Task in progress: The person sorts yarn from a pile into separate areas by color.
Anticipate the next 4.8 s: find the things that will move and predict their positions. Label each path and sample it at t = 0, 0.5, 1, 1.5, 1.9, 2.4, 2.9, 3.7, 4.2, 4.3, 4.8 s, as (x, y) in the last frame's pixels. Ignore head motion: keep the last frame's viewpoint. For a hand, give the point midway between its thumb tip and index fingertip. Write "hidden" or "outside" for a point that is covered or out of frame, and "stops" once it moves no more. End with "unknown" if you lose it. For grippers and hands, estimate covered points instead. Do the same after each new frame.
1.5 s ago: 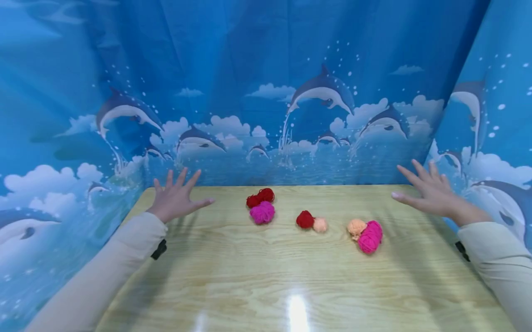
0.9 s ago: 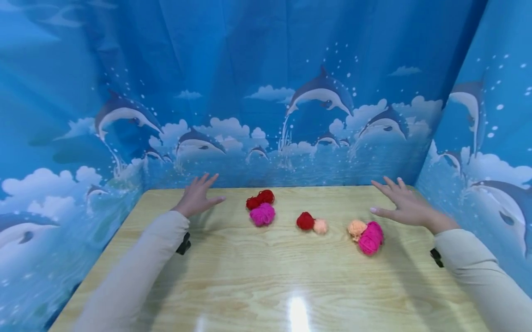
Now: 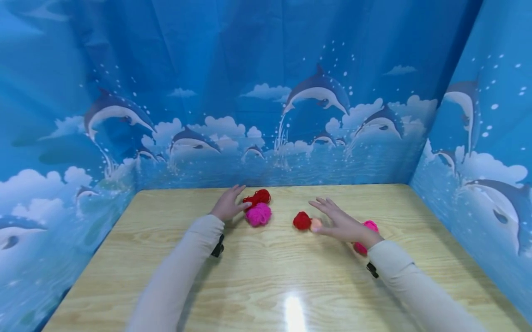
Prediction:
round red yarn ball: (302, 220) (302, 220) (302, 220) (302, 221) (302, 221) (301, 221) (291, 222) (259, 249) (256, 260) stops
right hand: (310, 215) (298, 218) (296, 219) (297, 221) (297, 221) (297, 221) (287, 222) (254, 249) (251, 260) stops

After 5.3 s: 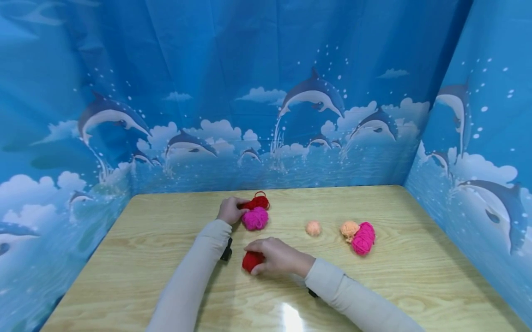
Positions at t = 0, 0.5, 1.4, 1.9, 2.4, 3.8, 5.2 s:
oblong red yarn skein: (255, 203) (255, 202) (255, 203) (255, 203) (255, 203) (251, 201) (239, 202)
right hand: (247, 261) (259, 249) (324, 225) (344, 223) stops

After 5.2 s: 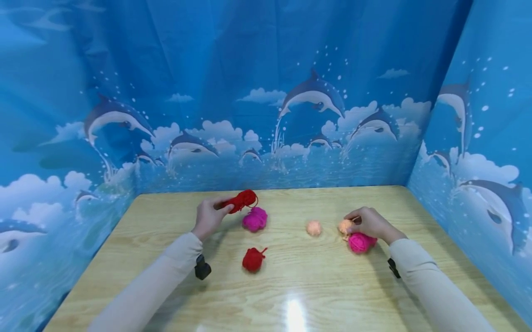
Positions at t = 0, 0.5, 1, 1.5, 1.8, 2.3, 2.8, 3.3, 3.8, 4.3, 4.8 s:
oblong red yarn skein: (239, 201) (231, 207) (228, 222) (230, 241) (233, 251) stops
left hand: (232, 202) (222, 208) (218, 223) (220, 242) (223, 251) (226, 257) (225, 257) (230, 251) (255, 224) (284, 219) (303, 220)

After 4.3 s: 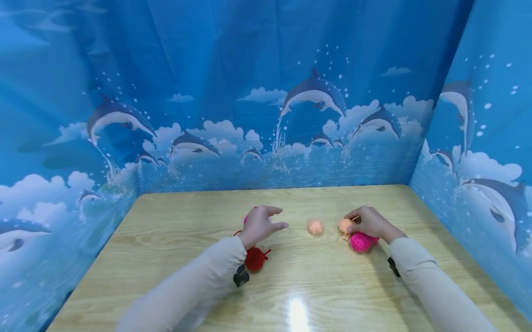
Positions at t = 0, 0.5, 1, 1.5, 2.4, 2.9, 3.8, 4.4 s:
small smooth peach yarn ball: (316, 228) (316, 228) (316, 228) (316, 227) (316, 227) (315, 226) (310, 247) (303, 258)
left hand: (285, 218) (304, 220) (318, 224) (320, 225) (320, 223) (319, 222) (315, 247) (307, 257)

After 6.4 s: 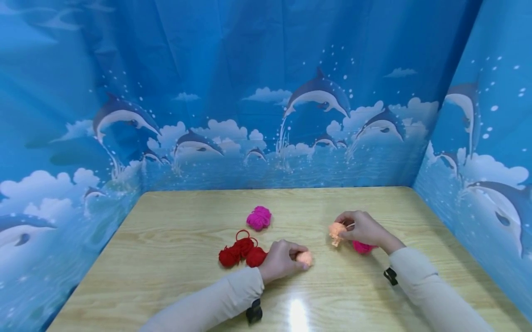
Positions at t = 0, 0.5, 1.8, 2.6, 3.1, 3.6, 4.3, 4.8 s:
peach yarn ball with loose end: (338, 231) (324, 250) (321, 257) stops
left hand: (309, 260) (308, 259) (308, 259) (296, 230) (271, 212) (263, 214) (260, 217) (260, 218)
right hand: (337, 230) (323, 250) (319, 257) (320, 254) (328, 242) (349, 229) (368, 227) (370, 231)

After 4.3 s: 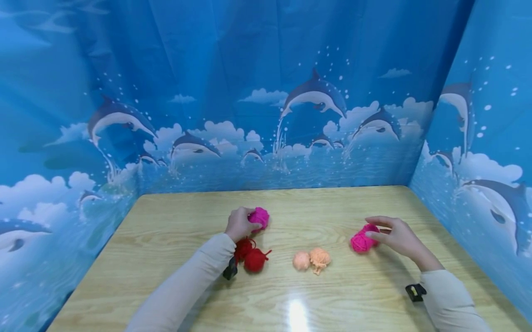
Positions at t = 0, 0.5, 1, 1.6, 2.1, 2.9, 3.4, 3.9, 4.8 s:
oblong hot pink yarn skein: (365, 239) (364, 238) (364, 240) (364, 241) (357, 237) (313, 218) (290, 218) (277, 223) (272, 225)
right hand: (365, 227) (368, 231) (365, 237) (367, 239) (362, 234) (318, 214) (294, 214) (281, 217) (277, 218)

